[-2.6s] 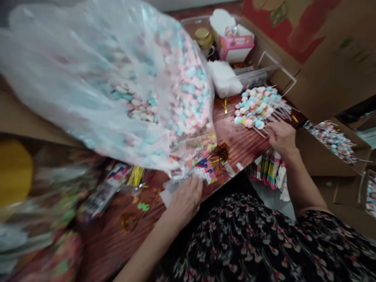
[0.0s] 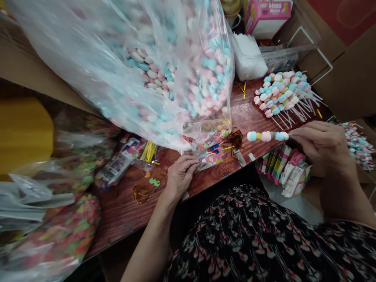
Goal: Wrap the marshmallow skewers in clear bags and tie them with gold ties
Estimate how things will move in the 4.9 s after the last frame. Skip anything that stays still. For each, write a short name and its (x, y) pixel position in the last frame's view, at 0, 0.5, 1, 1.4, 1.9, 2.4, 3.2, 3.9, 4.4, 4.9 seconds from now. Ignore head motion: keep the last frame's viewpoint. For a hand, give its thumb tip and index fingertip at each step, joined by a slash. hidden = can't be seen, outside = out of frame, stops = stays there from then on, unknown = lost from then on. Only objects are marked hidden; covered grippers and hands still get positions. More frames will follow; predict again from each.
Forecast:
pastel marshmallow skewer: (269, 136) (228, 157) (220, 161) (218, 162) (220, 172) (220, 168) (214, 161) (217, 186) (211, 188) (217, 159)
clear printed candy bag: (203, 159) (203, 160) (207, 162) (208, 164) (217, 173) (220, 169) (215, 163) (218, 191) (211, 193) (218, 159)
left hand: (198, 163)/(200, 164) (199, 163)/(199, 165) (201, 165)/(203, 166) (211, 171)/(212, 159) (224, 177)/(218, 173) (235, 174)/(230, 167) (213, 156)/(212, 155) (217, 169)/(223, 170) (221, 166)/(221, 174) (224, 161)/(223, 168)
right hand: (291, 137)/(287, 137) (252, 156)/(246, 157) (242, 157)/(237, 159) (241, 159)/(235, 160) (238, 168)/(234, 168) (232, 159)/(229, 160) (221, 160)/(221, 154) (216, 167)/(218, 166) (225, 166)/(217, 167) (228, 155)/(225, 157)

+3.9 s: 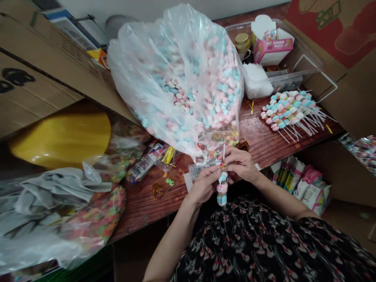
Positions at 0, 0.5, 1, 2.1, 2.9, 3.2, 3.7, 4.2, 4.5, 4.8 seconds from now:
pastel marshmallow skewer: (223, 186) (217, 188) (224, 164) (216, 182) (226, 176) (227, 178) (222, 182) (222, 188) (219, 201) (218, 207)
clear printed candy bag: (222, 190) (217, 190) (224, 164) (215, 184) (226, 179) (227, 181) (221, 185) (221, 190) (217, 202) (216, 207)
gold twist tie: (249, 105) (249, 105) (249, 105) hidden (254, 132) (229, 160) (227, 166) (230, 172) (230, 187) (233, 203)
left hand: (223, 171)/(229, 174) (227, 170)/(227, 178) (230, 166)/(229, 173) (221, 171)/(221, 173) (233, 162)/(231, 163) (231, 164)/(231, 164) (227, 167)/(226, 171) (233, 175)/(232, 180) (234, 194)/(232, 196) (235, 210)/(232, 210)
right hand: (223, 169)/(225, 169) (231, 170)/(224, 170) (235, 162)/(232, 163) (248, 107)/(249, 103) (252, 137)/(249, 136) (236, 164)/(225, 163) (231, 170)/(230, 159) (233, 178)/(237, 177) (240, 193)/(236, 195) (240, 206)/(237, 202)

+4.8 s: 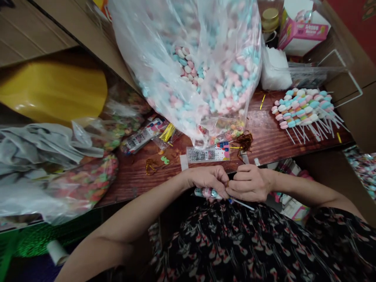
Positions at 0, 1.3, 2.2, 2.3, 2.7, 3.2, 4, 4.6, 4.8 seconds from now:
pastel marshmallow skewer: (210, 193) (220, 140) (199, 165) (197, 172) (99, 237) hidden hidden hidden hidden
clear printed candy bag: (209, 193) (218, 137) (198, 166) (197, 173) (104, 236) hidden hidden hidden hidden
gold twist tie: (227, 193) (239, 167) (198, 164) (165, 186) (62, 255) hidden hidden hidden hidden
clear printed candy bag: (208, 154) (208, 154) (208, 154) (208, 154) (208, 154) (208, 154) (209, 146) (216, 143) (211, 147)
left hand: (228, 200)/(224, 199) (225, 146)/(229, 143) (201, 173)/(206, 162) (195, 179)/(203, 170) (119, 228)/(117, 224) (168, 210)/(170, 211) (213, 152)/(216, 150) stops
right hand: (233, 197)/(231, 192) (231, 160)/(233, 160) (202, 165)/(205, 168) (198, 177)/(202, 176) (217, 169)/(216, 169) (229, 168)/(225, 171) (289, 130)/(285, 129) (294, 133)/(292, 132) (295, 133)/(293, 132)

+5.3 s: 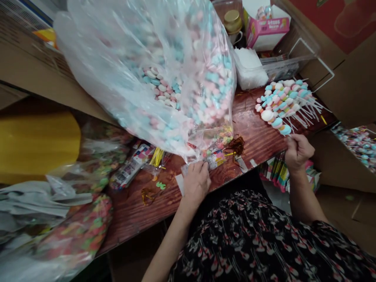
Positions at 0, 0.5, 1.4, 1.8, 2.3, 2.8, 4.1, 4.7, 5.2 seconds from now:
pastel marshmallow skewer: (277, 123) (237, 153) (227, 162) (219, 162) (221, 163) (231, 172) (229, 178) (216, 180) (205, 177)
clear printed candy bag: (206, 163) (209, 162) (209, 163) (208, 162) (211, 164) (217, 175) (224, 177) (215, 177) (209, 174)
left hand: (205, 170)/(208, 164) (206, 164)/(205, 168) (207, 165)/(206, 168) (206, 166)/(207, 168) (211, 170)/(213, 160) (226, 184)/(222, 174) (242, 186)/(234, 180) (219, 169)/(218, 166) (202, 164)/(204, 158)
right hand: (287, 140)/(287, 137) (262, 155)/(258, 156) (255, 162)/(248, 161) (243, 159)/(239, 161) (248, 157)/(241, 160) (256, 162)/(247, 162) (234, 180)/(235, 177) (225, 160)/(224, 166) (213, 165)/(213, 168)

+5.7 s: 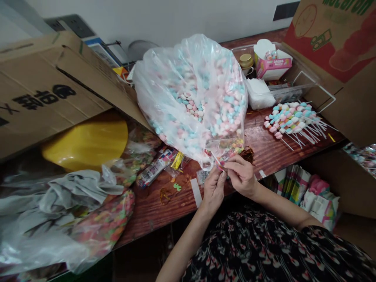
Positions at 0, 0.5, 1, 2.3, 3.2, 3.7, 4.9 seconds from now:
pastel marshmallow skewer: (222, 169) (220, 190) (221, 189) (223, 177) (230, 176) (223, 179) (225, 205)
clear printed candy bag: (222, 171) (219, 195) (219, 192) (222, 181) (229, 179) (223, 182) (222, 205)
gold twist tie: hidden hidden hidden hidden (229, 164) (225, 169) (240, 205)
left hand: (225, 173)/(229, 171) (225, 174)/(226, 180) (233, 179)/(232, 186) (226, 173)/(226, 173) (232, 169)/(234, 170) (226, 171)/(227, 174) (237, 209)/(242, 200)
right hand: (228, 169)/(222, 170) (231, 174)/(220, 177) (234, 171)/(233, 174) (249, 133)/(247, 134) (238, 166)/(229, 167) (230, 174)/(231, 173) (239, 203)/(240, 203)

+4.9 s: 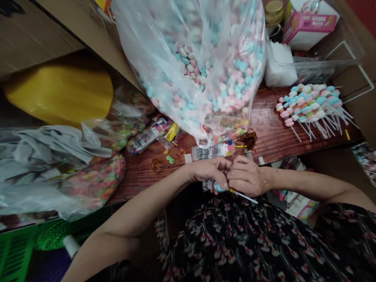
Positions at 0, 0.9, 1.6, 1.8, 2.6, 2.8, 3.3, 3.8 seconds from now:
pastel marshmallow skewer: (216, 186) (225, 151) (146, 230) hidden hidden hidden hidden hidden
clear printed candy bag: (213, 186) (225, 151) (144, 231) hidden hidden hidden hidden hidden
pastel marshmallow skewer: (297, 119) (297, 119) (297, 119) (297, 119) (297, 119) (288, 116) (282, 125) (287, 129)
clear printed candy bag: (212, 150) (212, 150) (212, 150) (212, 150) (227, 140) (229, 138) (230, 140) (219, 140)
left hand: (228, 193)/(235, 184) (220, 145)/(223, 132) (154, 236)/(155, 230) (180, 203)/(183, 198) (217, 151)/(220, 149) (216, 150)/(217, 152) stops
right hand: (231, 187)/(231, 187) (219, 158)/(222, 164) (214, 179)/(211, 180) (227, 168)/(225, 171) (294, 126)/(291, 127) (305, 126)/(302, 127) (293, 119)/(294, 128) (308, 130)/(307, 133)

